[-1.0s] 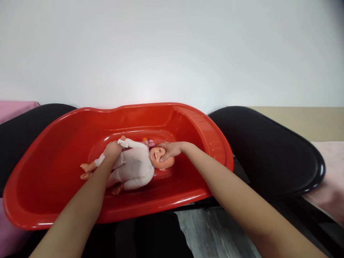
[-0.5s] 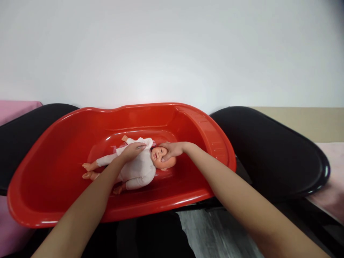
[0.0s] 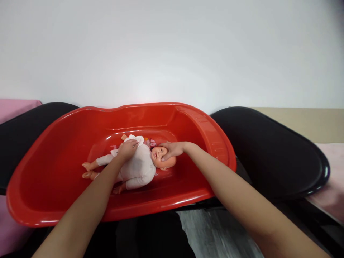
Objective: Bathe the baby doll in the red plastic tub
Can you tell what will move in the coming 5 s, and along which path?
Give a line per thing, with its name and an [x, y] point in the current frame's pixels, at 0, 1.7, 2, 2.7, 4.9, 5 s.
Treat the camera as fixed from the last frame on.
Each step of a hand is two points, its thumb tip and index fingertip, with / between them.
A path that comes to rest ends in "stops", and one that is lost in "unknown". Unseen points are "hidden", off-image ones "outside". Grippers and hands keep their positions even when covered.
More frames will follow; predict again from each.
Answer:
white washcloth: [131, 143] [113, 153] [113, 153] [113, 153] hidden [111, 154]
left hand: [136, 144]/[138, 143] [126, 142]/[127, 141] [126, 143]/[126, 140] [126, 143]/[126, 144] unknown

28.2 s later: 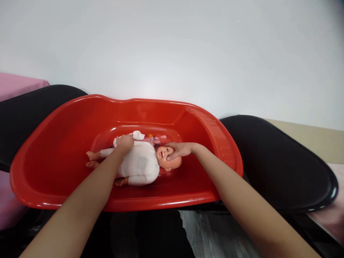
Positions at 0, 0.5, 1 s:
right hand: [167, 163]/[159, 155] [167, 162]/[159, 151] [166, 161]/[159, 148]

